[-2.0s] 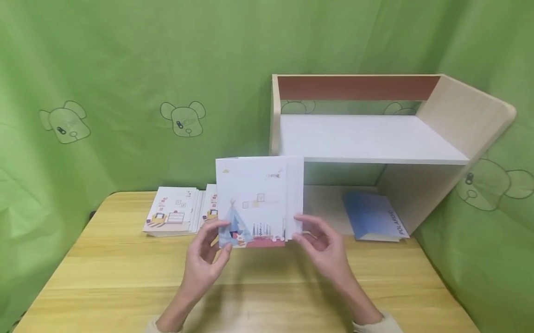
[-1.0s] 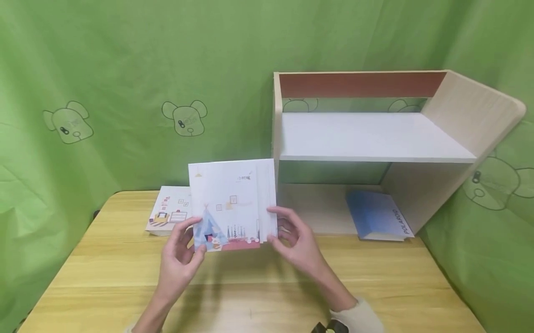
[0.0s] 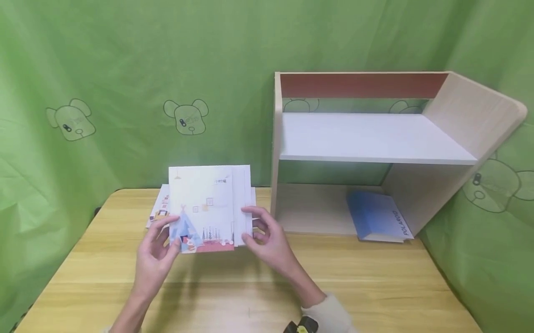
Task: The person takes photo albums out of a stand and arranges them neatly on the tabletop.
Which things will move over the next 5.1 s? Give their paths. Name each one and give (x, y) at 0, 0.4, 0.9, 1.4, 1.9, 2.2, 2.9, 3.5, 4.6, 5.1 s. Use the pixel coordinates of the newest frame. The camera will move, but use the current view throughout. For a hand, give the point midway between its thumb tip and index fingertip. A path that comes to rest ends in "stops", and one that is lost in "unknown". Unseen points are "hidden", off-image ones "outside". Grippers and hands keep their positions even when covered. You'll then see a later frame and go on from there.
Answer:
stack of white albums with tent cover: (209, 208) (199, 211) (190, 216) (183, 220) (174, 228) (170, 233) (161, 247) (158, 256) (160, 263) (160, 264)
left hand: (193, 230) (183, 232) (172, 231) (165, 232) (159, 239) (156, 243) (148, 254) (146, 261) (148, 266) (148, 266)
right hand: (256, 222) (246, 224) (235, 227) (227, 230) (220, 237) (214, 241) (204, 254) (202, 260) (201, 265) (201, 267)

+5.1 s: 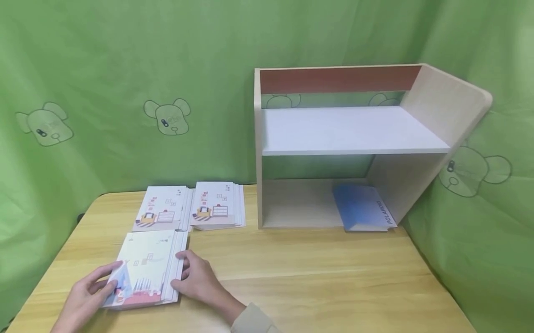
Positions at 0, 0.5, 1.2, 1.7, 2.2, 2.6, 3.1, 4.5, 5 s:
left hand: (135, 270) (136, 270) (136, 270) (136, 271) (138, 272) (144, 268) (154, 257) (197, 233) (215, 229)
right hand: (189, 267) (190, 267) (190, 268) (191, 268) (194, 270) (198, 259) (212, 249) (251, 233) (266, 229)

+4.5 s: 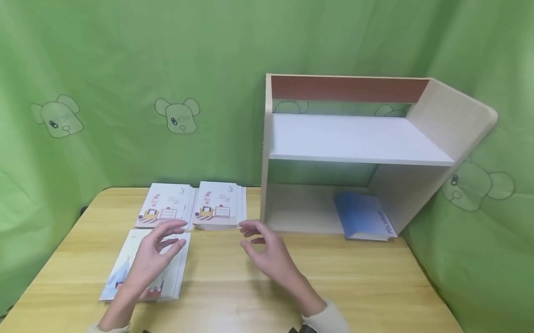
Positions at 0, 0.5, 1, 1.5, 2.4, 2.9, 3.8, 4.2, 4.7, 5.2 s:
left hand: (200, 231) (218, 228) (237, 228) (255, 226) (283, 225) (296, 224) (313, 223) (320, 224) (329, 224) (343, 224)
right hand: (254, 234) (269, 231) (283, 231) (295, 231) (325, 232) (337, 231) (358, 227) (367, 227) (381, 226) (396, 227)

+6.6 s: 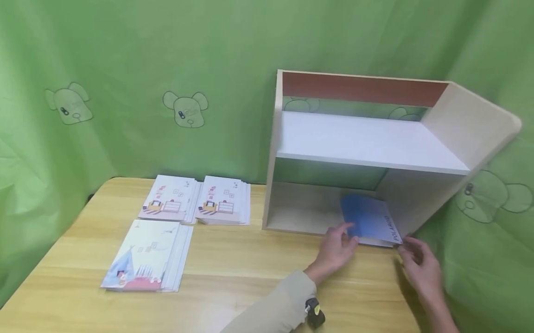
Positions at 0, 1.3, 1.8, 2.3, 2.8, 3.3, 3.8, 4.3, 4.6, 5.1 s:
right hand: (414, 242) (405, 238) (404, 239) (403, 240) (406, 242) (407, 243) (407, 241) (407, 243) (404, 243) (403, 241)

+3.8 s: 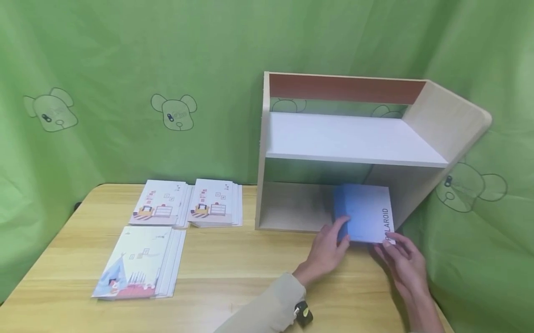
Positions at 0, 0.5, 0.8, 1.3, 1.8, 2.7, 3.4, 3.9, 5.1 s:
stack of blue Polaroid albums: (364, 214) (364, 213) (361, 213) (358, 213) (357, 213) (356, 214) (358, 209) (358, 204) (343, 199)
left hand: (362, 224) (362, 227) (358, 227) (354, 228) (352, 229) (349, 230) (349, 228) (346, 226) (329, 222)
right hand: (394, 234) (395, 236) (392, 236) (391, 234) (391, 233) (390, 232) (391, 228) (392, 225) (379, 222)

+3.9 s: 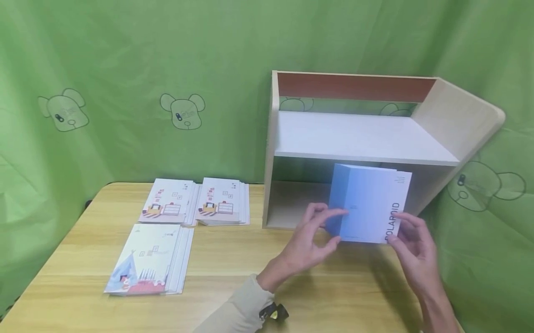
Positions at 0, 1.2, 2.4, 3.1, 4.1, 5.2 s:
stack of blue Polaroid albums: (367, 203) (353, 198) (331, 192) (311, 190) (281, 200) (250, 206)
left hand: (355, 225) (338, 221) (316, 216) (296, 216) (267, 223) (240, 225)
right hand: (402, 225) (389, 221) (370, 216) (351, 214) (318, 217) (286, 218)

